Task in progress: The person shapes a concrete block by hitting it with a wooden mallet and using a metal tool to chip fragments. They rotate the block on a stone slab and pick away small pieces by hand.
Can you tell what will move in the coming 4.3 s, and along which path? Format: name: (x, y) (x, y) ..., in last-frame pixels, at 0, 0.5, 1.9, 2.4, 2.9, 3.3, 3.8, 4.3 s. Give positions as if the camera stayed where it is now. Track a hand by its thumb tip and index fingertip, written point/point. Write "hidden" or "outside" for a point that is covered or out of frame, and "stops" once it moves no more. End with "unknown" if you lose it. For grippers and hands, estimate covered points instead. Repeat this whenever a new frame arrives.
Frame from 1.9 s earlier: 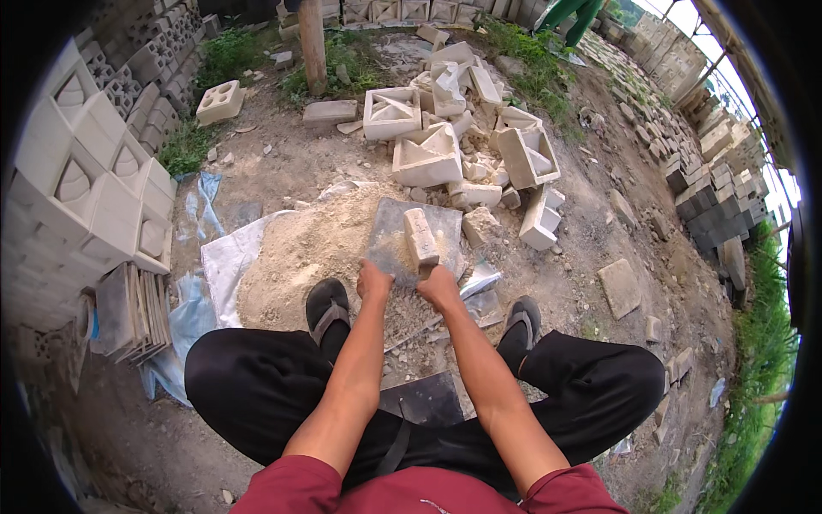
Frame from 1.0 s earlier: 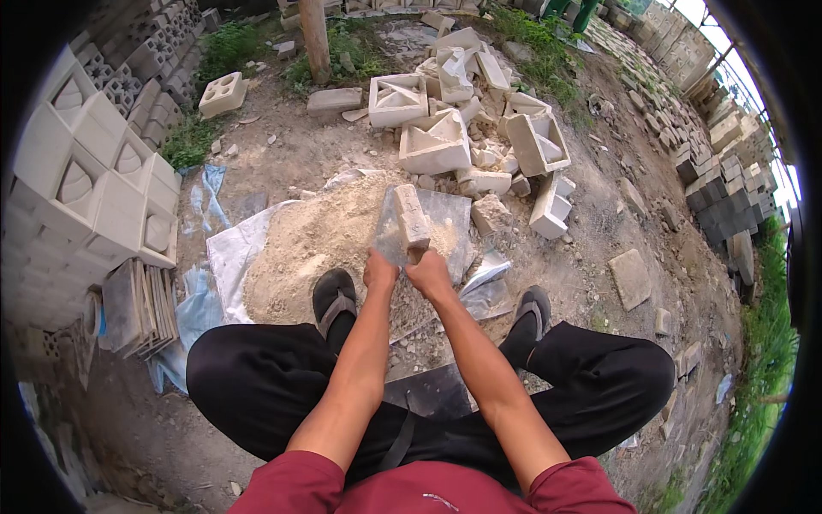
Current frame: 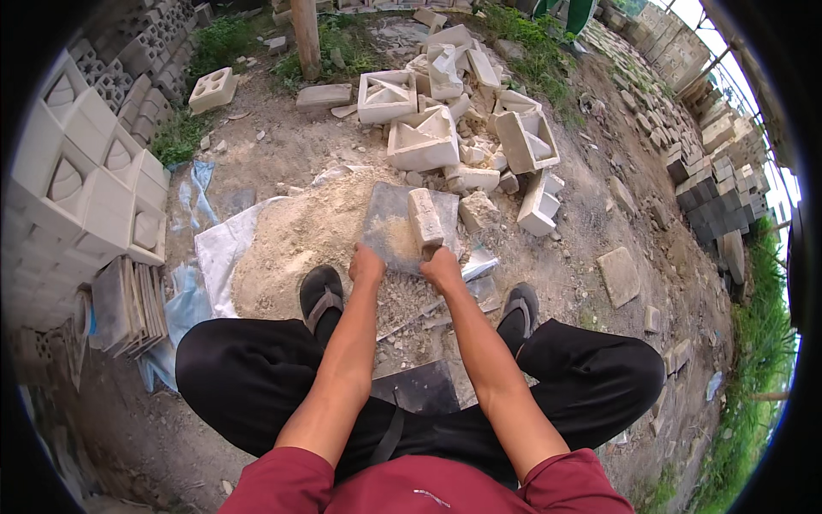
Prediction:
wooden mallet: (426, 222) (422, 214) (414, 229) (430, 232) (442, 217) (419, 232) (420, 232) (398, 228)
right hand: (425, 258)/(438, 258) (423, 253)/(435, 251) (408, 270)/(430, 262) (425, 273)/(443, 262) (435, 260)/(453, 252) (425, 274)/(441, 263) (417, 274)/(438, 263) (403, 273)/(422, 257)

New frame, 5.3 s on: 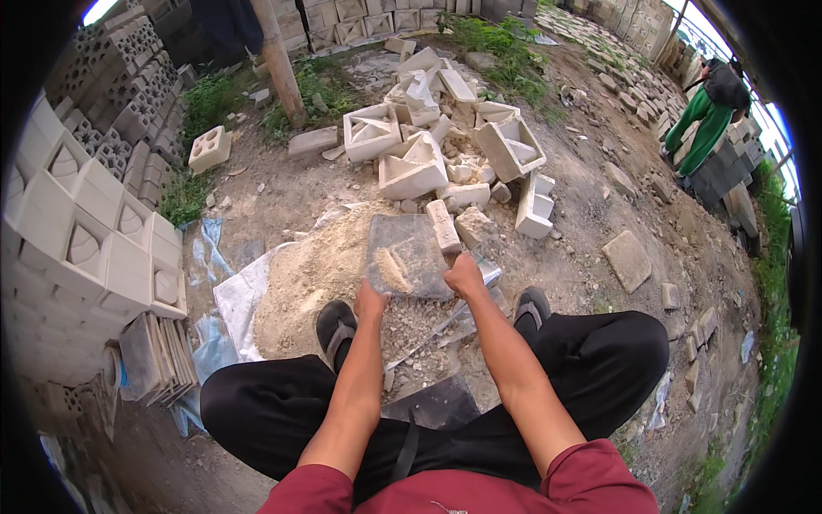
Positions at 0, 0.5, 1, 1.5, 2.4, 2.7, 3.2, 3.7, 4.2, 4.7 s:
wooden mallet: (444, 230) (441, 250) (457, 254) (462, 255) (455, 255) (445, 258) (434, 254) (441, 249) (440, 252) (435, 258)
left hand: (389, 294)/(366, 282) (389, 290)/(370, 276) (424, 260)/(409, 256) (427, 262)/(420, 251) (426, 269)/(421, 268) (423, 268)/(419, 268) (416, 270)/(413, 270) (412, 267)/(411, 270) (415, 270)/(415, 270) (417, 272)/(416, 270)
right hand: (449, 275)/(462, 262) (439, 291)/(453, 285) (445, 292)/(460, 288) (446, 292)/(460, 290) (445, 294)/(458, 288) (440, 296)/(454, 290) (435, 295)/(450, 286) (433, 289)/(448, 284) (433, 291)/(451, 281) (434, 297)/(450, 289)

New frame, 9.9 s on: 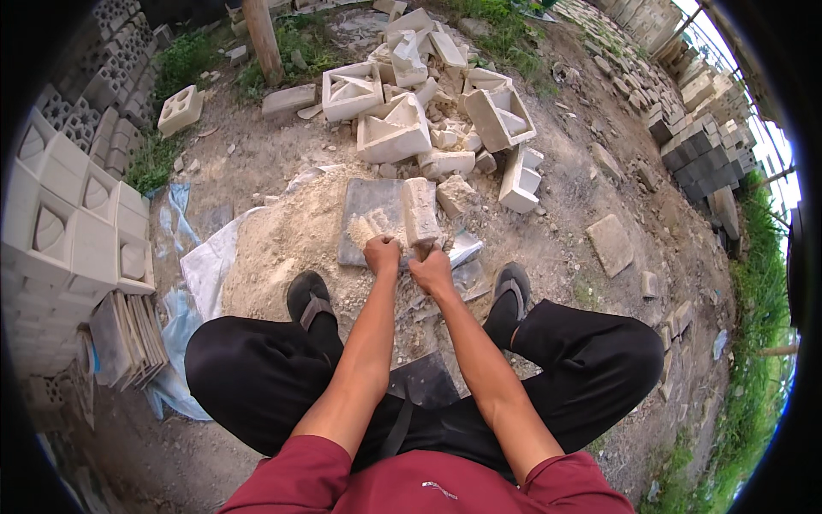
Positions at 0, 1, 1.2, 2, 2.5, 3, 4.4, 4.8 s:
wooden mallet: (420, 216) (413, 227) (416, 222) (391, 229) (425, 227) (435, 215) (429, 212) (433, 222)
small concrete fragment: (390, 239) (390, 240) (389, 240) (351, 241) (345, 244) (378, 236) hidden hidden
left hand: (395, 240)/(393, 237) (396, 239)/(391, 239) (396, 238)/(390, 239) (362, 239)/(356, 238) (353, 241)/(347, 240) (384, 234)/(380, 231) (403, 242)/(403, 240) (406, 245)/(407, 239)
right hand: (413, 260)/(428, 252) (413, 267)/(431, 255) (415, 266)/(432, 257) (391, 273)/(408, 267) (415, 270)/(439, 261) (416, 254)/(426, 262) (418, 256)/(432, 251) (424, 261)/(439, 251)

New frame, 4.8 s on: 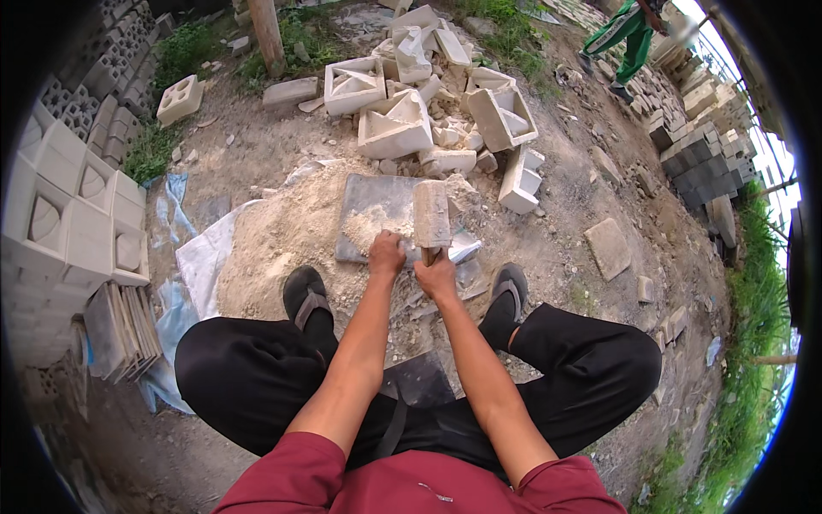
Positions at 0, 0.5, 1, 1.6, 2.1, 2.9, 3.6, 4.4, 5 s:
wooden mallet: (432, 220) (422, 221) (424, 218) (422, 215) (425, 224) (425, 221) (404, 212) (424, 205) (420, 209)
left hand: (404, 243)/(404, 237) (393, 240)/(395, 229) (390, 233)/(391, 224) (396, 238)/(394, 227) (395, 236)/(396, 225) (396, 227)/(397, 222) (341, 220)/(341, 216) (349, 236)/(335, 232) (347, 233)/(334, 226)
right hand: (421, 259)/(436, 249) (417, 262)/(433, 252) (418, 261)/(432, 257) (411, 258)/(427, 249) (419, 261)/(436, 253) (418, 257)/(433, 254) (400, 261)/(416, 261) (415, 252)/(428, 252) (416, 250)/(425, 252)

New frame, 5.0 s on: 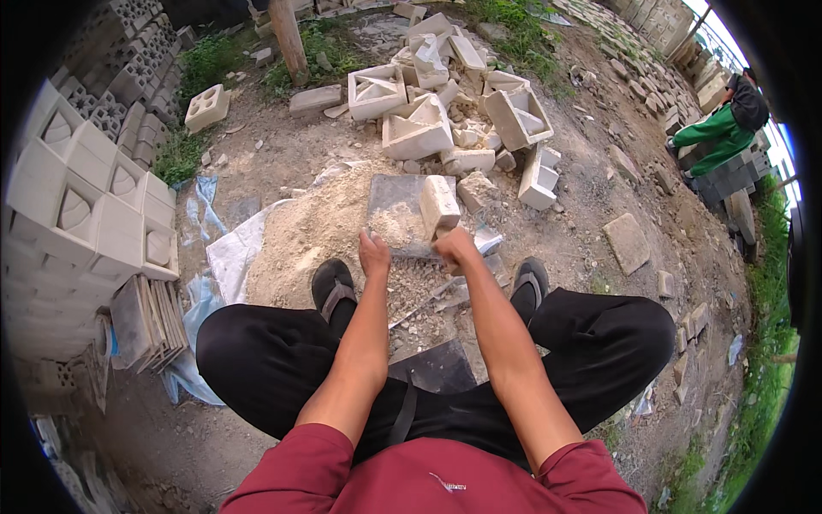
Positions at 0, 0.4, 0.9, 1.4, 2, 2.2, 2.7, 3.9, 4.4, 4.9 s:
wooden mallet: (439, 207) (441, 213) (420, 194) (379, 215) (399, 221) (407, 201) (428, 225) (453, 207) (429, 164) (425, 160)
square grey slab: (411, 215) (424, 216) (408, 215) (407, 219) (423, 217) (400, 215) (418, 215) (405, 217) (381, 198) (374, 184)
left hand: (371, 231)/(359, 226) (378, 236)/(367, 229) (361, 235)/(356, 233) (337, 236)/(354, 235) (361, 229)/(365, 232) (351, 233)/(355, 234) (357, 233)/(367, 236) (363, 230)/(345, 233) (340, 229)/(338, 232) (362, 207)/(357, 190)
right hand: (437, 246)/(445, 248) (433, 252)/(443, 256) (412, 236)/(428, 237) (384, 259)/(402, 246) (404, 262)/(422, 252) (415, 246)/(432, 239) (424, 266)/(442, 255) (443, 241)/(458, 236) (411, 210)/(428, 199) (399, 205)/(403, 190)

